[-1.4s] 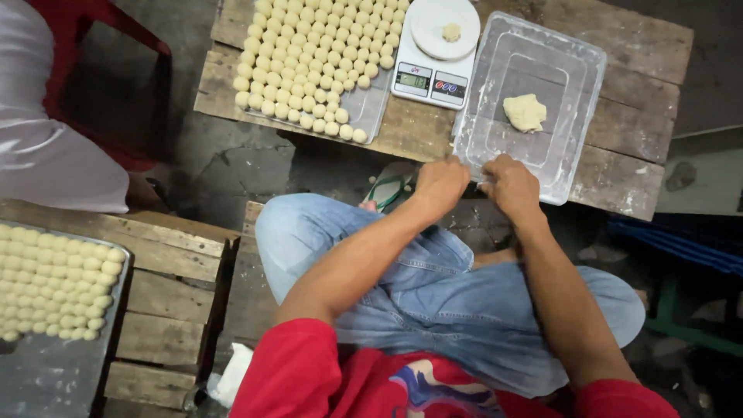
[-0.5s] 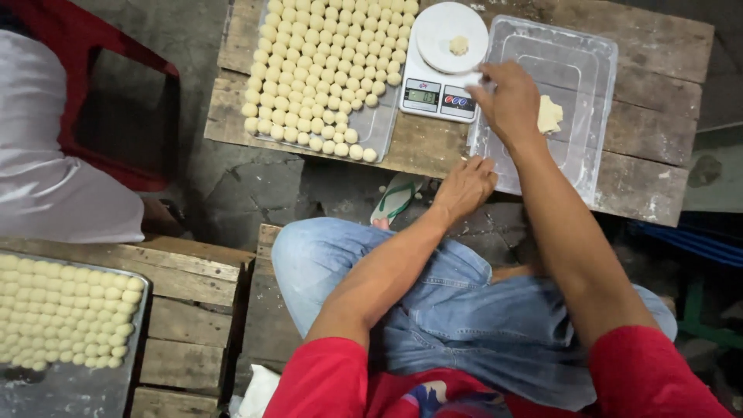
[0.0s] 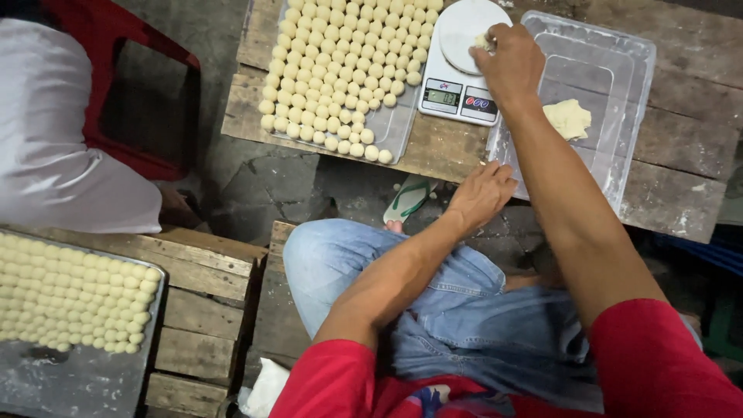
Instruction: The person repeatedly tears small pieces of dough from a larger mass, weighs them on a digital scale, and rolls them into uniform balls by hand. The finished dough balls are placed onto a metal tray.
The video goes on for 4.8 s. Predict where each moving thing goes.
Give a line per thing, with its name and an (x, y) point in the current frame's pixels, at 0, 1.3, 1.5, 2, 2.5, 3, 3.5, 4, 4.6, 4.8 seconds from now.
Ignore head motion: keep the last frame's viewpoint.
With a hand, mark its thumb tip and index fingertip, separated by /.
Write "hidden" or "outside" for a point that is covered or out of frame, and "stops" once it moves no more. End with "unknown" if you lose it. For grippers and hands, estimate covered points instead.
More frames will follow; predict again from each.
small dough ball: (482, 42) hidden hidden hidden hidden hidden hidden hidden (463, 227) (457, 214)
left hand: (504, 190)/(506, 191) (501, 156)/(518, 154) (502, 216)/(508, 228) (474, 245)/(493, 243) (476, 260)/(482, 235) (474, 268)/(490, 233) (453, 240)/(465, 234) (456, 229)/(452, 204) (450, 201)/(479, 189) (451, 205)/(475, 184)
right hand: (474, 50)/(490, 42) (500, 199)/(504, 182) (515, 232)/(524, 206) (498, 280)/(495, 222) (480, 285)/(493, 238) (484, 279)/(488, 226) (447, 318)/(437, 256) (450, 269)/(450, 220) (498, 205)/(513, 153) (572, 209)/(589, 152)

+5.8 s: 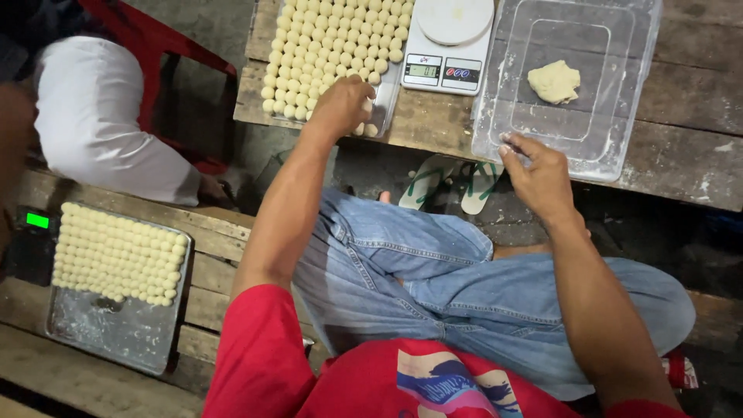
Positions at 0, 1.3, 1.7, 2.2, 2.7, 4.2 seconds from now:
large dough lump: (554, 82) (554, 82) (554, 82) (562, 81) (565, 77) (577, 76)
left hand: (364, 111)/(371, 98) (366, 108)/(374, 111) (442, 148)/(453, 128) (527, 148)/(534, 125) (555, 112)/(577, 78) (556, 111)/(557, 83)
right hand: (503, 151)/(507, 136) (515, 147)/(519, 137) (586, 103)/(592, 95) (546, 101)/(581, 89) (574, 93)/(577, 86) (644, 65)/(580, 81)

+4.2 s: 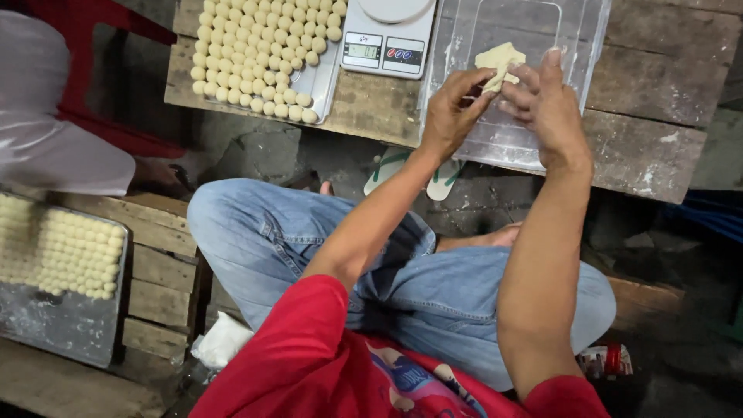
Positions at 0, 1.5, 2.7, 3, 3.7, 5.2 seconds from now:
small dough ball: (492, 85) hidden outside stops
left hand: (491, 98)/(489, 68) outside (433, 154)/(448, 138) (434, 152)/(445, 140) (432, 142)/(435, 140) (436, 161)/(443, 147)
right hand: (556, 52)/(508, 66) (536, 63)/(547, 64) (505, 88)/(515, 83) (506, 88)/(515, 83) (506, 123)/(514, 79) outside

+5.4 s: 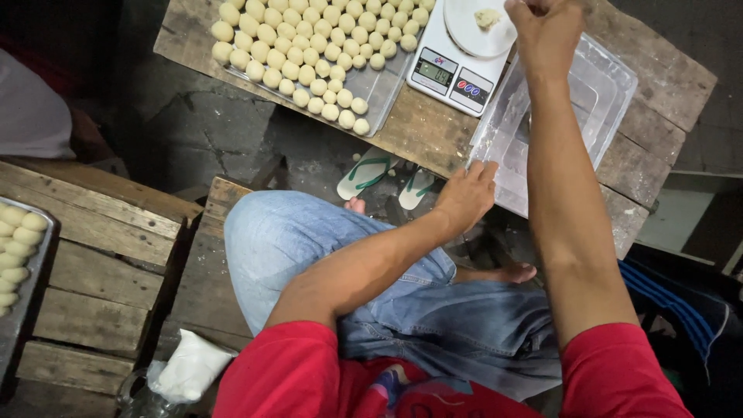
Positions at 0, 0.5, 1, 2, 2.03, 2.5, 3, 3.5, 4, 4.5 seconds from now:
small dough ball: (486, 19) (485, 18) (486, 141) hidden hidden hidden hidden hidden hidden hidden
left hand: (474, 202)/(486, 183) (472, 199)/(484, 188) (485, 101)/(502, 105) (528, 141)/(564, 148) (528, 122)/(578, 133) (532, 165)/(550, 153) (487, 180)/(511, 185) (491, 235)/(519, 205) (507, 191)/(535, 165) (493, 199)/(522, 189)
right hand: (511, 3)/(519, 14) (478, 24)/(498, 17) (491, 147)/(500, 144) (530, 162)/(588, 113) (511, 177)/(565, 125) (479, 233)/(503, 167) (488, 243)/(523, 190) (526, 251)/(535, 194) (485, 265)/(508, 219) (522, 248)/(545, 201)

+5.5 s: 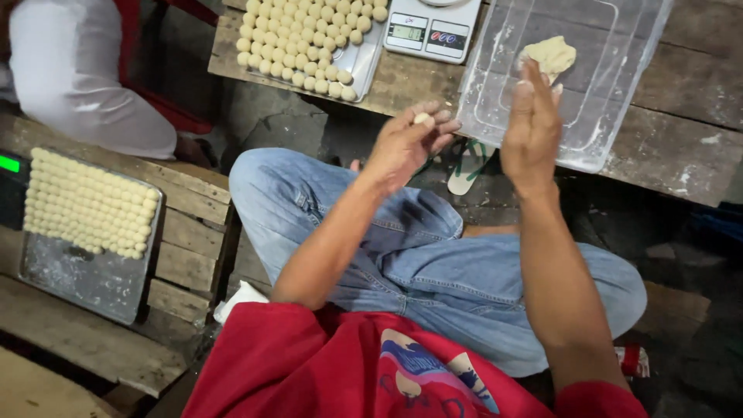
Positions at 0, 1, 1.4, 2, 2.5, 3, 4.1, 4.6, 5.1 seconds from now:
small dough ball: (424, 121) (360, 80) stops
left hand: (434, 123)/(439, 106) (354, 86)/(363, 74) (357, 86)/(361, 79) (469, 115)/(481, 88) (533, 83)/(552, 46) (515, 93)/(547, 47) (542, 83)/(550, 42) (553, 84)/(552, 47) (537, 65)/(533, 58)
right hand: (523, 87)/(522, 59) (552, 65)/(545, 105) (603, 75)/(598, 74) (556, 72)/(584, 50) (553, 71)/(562, 57) (551, 80)/(557, 66) (564, 55)/(568, 50) (575, 45)/(553, 55) (549, 55)/(555, 50)

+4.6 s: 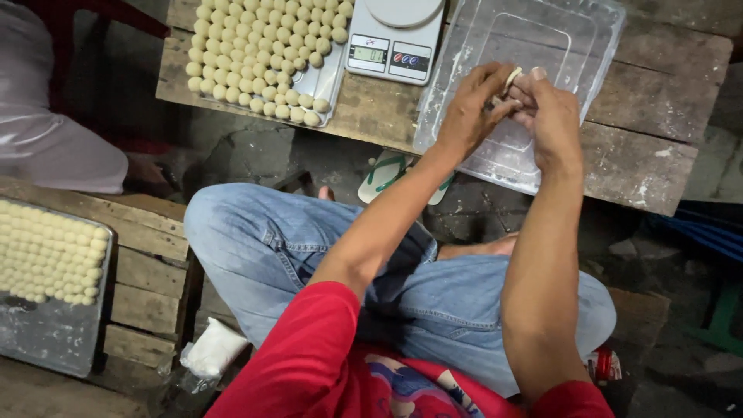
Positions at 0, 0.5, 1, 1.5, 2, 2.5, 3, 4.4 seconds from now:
large dough lump: (512, 78) (504, 77) (501, 77) (500, 78) (498, 83) stops
small dough piece: hidden hidden (483, 94) (465, 73) hidden hidden hidden hidden
left hand: (517, 104)/(514, 69) (500, 88)/(496, 79) (481, 99)/(482, 82) (464, 79)/(458, 67) (416, 7)/outside (486, 141)/(486, 124) (486, 105)/(475, 87) (440, 68)/(441, 62)
right hand: (536, 70)/(516, 77) (512, 80)/(517, 73) (484, 96)/(486, 94) (499, 83)/(500, 86) (515, 82)/(513, 88) (524, 96)/(526, 100) (529, 95)/(540, 88) (503, 96)/(524, 88)

